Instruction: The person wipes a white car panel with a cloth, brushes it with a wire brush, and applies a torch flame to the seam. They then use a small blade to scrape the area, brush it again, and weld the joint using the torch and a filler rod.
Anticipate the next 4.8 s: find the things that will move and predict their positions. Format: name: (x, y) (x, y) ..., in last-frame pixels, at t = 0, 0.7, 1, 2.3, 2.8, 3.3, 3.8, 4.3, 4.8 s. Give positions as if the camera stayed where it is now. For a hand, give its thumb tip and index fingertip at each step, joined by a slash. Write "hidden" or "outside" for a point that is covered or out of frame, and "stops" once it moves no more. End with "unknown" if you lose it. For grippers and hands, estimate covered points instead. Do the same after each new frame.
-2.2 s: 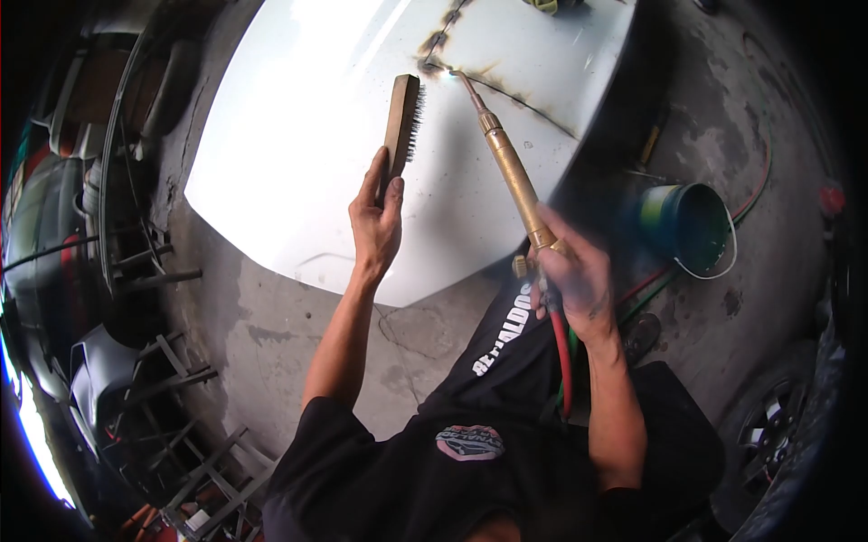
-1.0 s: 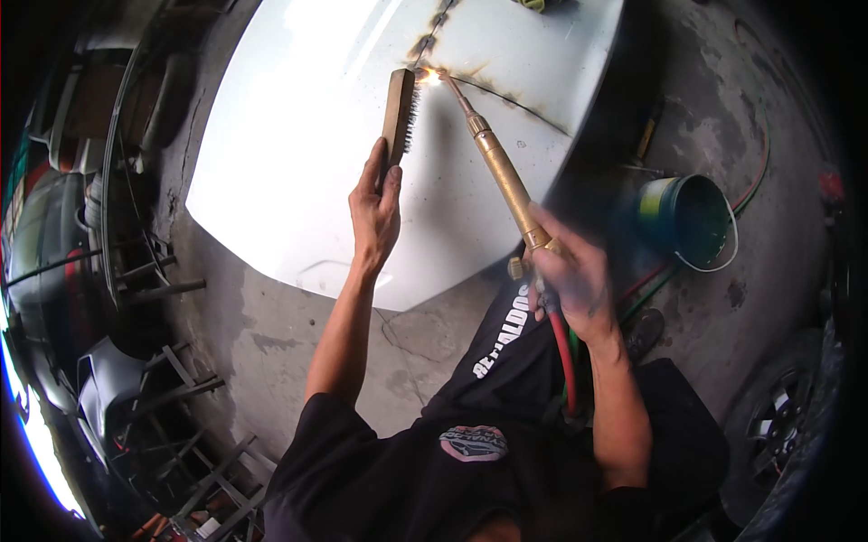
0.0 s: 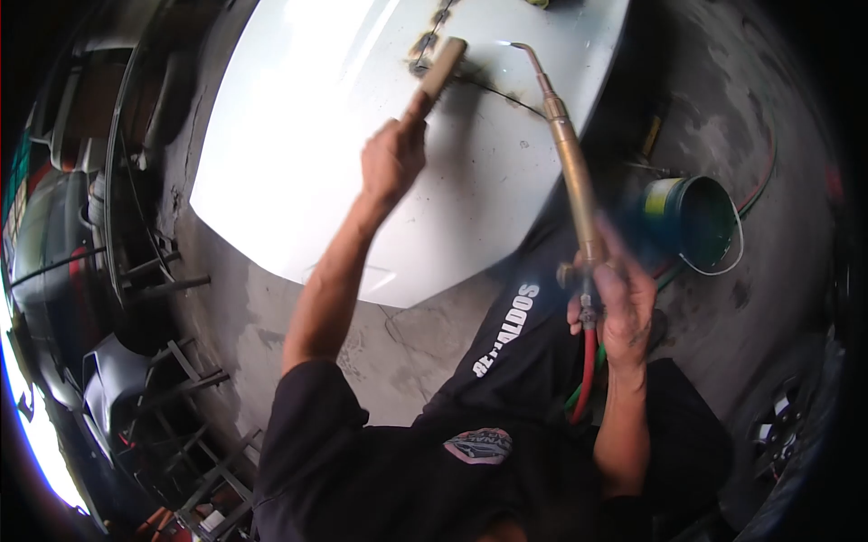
brass welding torch: (572, 169) (654, 186) (681, 206) hidden (785, 233) (789, 267) (775, 328) (762, 220) (733, 187)
wooden wire brush: (434, 81) (407, 91) (401, 90) (632, 170) (646, 198) (642, 207) stops
coiled filler wire: hidden hidden hidden hidden hidden hidden hidden (657, 144) (538, 59)
left hand: (422, 134)/(422, 98) (401, 141)/(401, 109) (395, 143)/(394, 107) (590, 213)/(605, 177) (618, 208)/(626, 189) (679, 122)/(687, 110) (678, 130)/(672, 112) (632, 140)/(634, 148) (494, 56)/(484, 37)
right hand: (603, 270)/(598, 219) (673, 339)/(672, 260) (692, 370)/(694, 287) unknown

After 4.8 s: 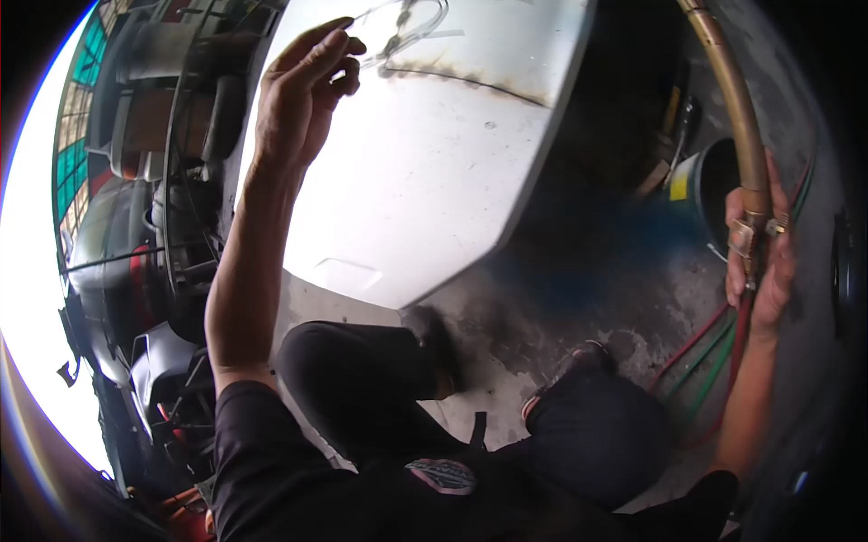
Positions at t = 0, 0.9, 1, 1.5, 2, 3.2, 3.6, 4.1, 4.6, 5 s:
brass welding torch: (739, 108) (666, 235) (655, 238) (652, 239) (656, 240) (618, 233) (611, 231) stops
coiled filler wire: (407, 20) (454, 89) (427, 105) (381, 150) (376, 142) (408, 162) (411, 162) stops
left hand: (335, 37)/(353, 23) (413, 99)/(429, 86) (410, 111)/(418, 109) (364, 119)/(382, 131) (351, 120)/(360, 104) (402, 120)/(406, 117) unknown
right hand: (791, 228)/(753, 151) (699, 369)/(689, 303) (684, 359)/(683, 292) (650, 365)/(675, 291) (684, 355)/(678, 292) (660, 332)/(651, 282) (653, 327)/(642, 279) stops

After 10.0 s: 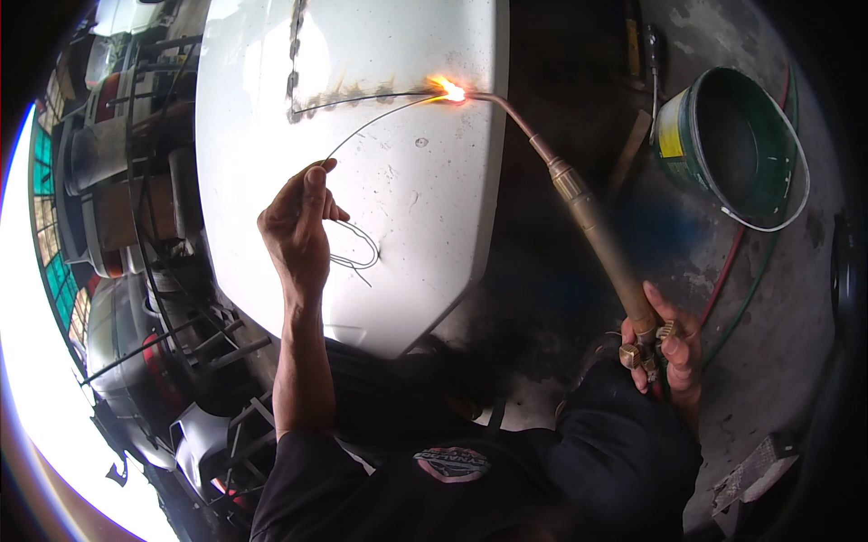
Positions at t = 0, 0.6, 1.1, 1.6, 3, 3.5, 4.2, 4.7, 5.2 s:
brass welding torch: (594, 228) (763, 157) hidden hidden (791, 90) (794, 106) (810, 153) stops
coiled filler wire: (339, 220) (523, 211) (612, 154) (612, 154) hidden hidden hidden hidden hidden
small metal blade: hidden hidden hidden hidden hidden (561, 55) (412, 95) (414, 96) (419, 110)
left hand: (319, 170)/(329, 162) (480, 250)/(490, 244) (591, 189)/(584, 163) outside (572, 5)/(564, 2) (547, 91)/(548, 61) (379, 91)/(385, 91) (384, 110)/(388, 104) (400, 125)/(398, 124)
right hand: (667, 339)/(646, 278) (762, 354)/(762, 260) (814, 195)/(809, 152) (789, 173)/(806, 132) (780, 162)/(797, 126) (791, 161)/(796, 129) (805, 238)/(809, 185) (802, 244)/(808, 189) (797, 255)/(808, 195)

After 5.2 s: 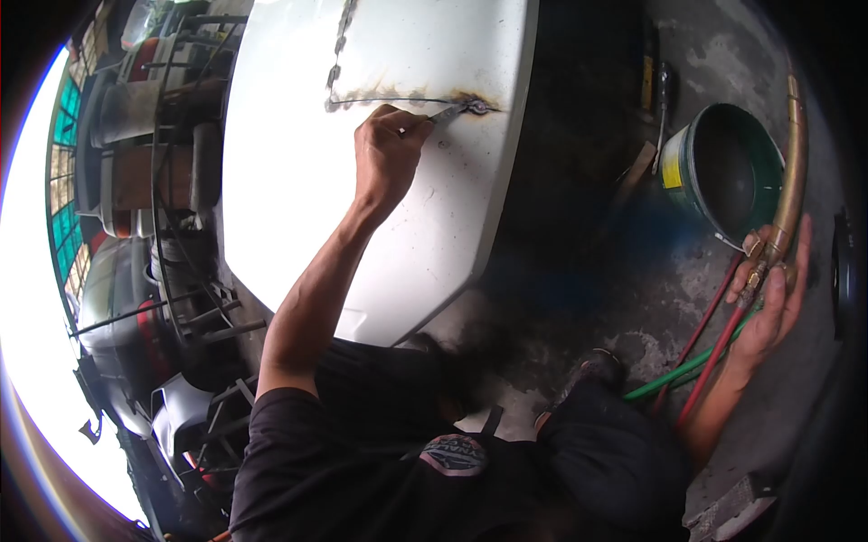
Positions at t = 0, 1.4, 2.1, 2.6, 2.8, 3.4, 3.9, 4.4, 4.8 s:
brass welding torch: (795, 176) (796, 201) (813, 242) (815, 226) (813, 224) (815, 221) (805, 207) (811, 190) (816, 197)
wooden wire brush: (632, 179) (632, 179) (630, 187) (515, 132) (403, 112) (445, 129) (380, 131) (466, 125) (581, 226)
small metal blade: (446, 114) (424, 100) hidden hidden hidden hidden hidden hidden hidden
left hand: (427, 124)/(426, 123) (381, 106)/(397, 103) (610, 235)/(607, 211) (456, 188)/(463, 154) (379, 163)/(386, 129) (401, 173)/(409, 133) (372, 178)/(370, 139) (407, 172)/(414, 130) (524, 248)/(554, 202)
right hand: (779, 270)/(795, 216) (763, 315)/(794, 251) (781, 337)/(814, 281) (777, 336)/(805, 272) (780, 333)/(806, 270) (787, 342)/(808, 262) (777, 329)/(798, 249) (784, 330)/(803, 250) (787, 332)/(806, 257)

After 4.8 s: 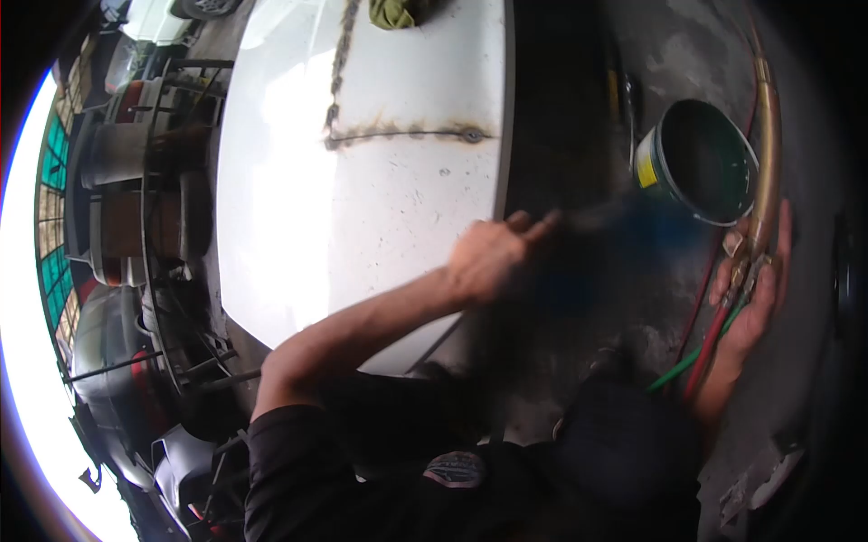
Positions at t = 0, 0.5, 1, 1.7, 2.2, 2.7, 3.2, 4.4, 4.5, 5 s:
brass welding torch: (769, 149) (791, 196) (786, 187) (787, 178) (783, 178) (782, 181) (793, 196) (791, 166) (793, 165) (789, 182)
green cloth: (397, 12) outside (395, 111) (358, 126) (343, 183) (451, 116) (420, 104) (569, 92) (524, 105) (356, 106)
left hand: (527, 250)/(549, 206) outside (395, 134)/(405, 115) (337, 138)/(353, 125) (320, 179)/(324, 158) (461, 132)/(469, 128) (430, 134)/(445, 124) (534, 123)/(560, 102) (523, 142)/(548, 130) (357, 116)/(368, 114)
right hand: (769, 263)/(772, 203) (781, 281)/(786, 238) (780, 275)/(784, 230) (781, 276)/(784, 225) (778, 276)/(783, 226) (777, 277)/(783, 224) (782, 284)/(787, 231) stops

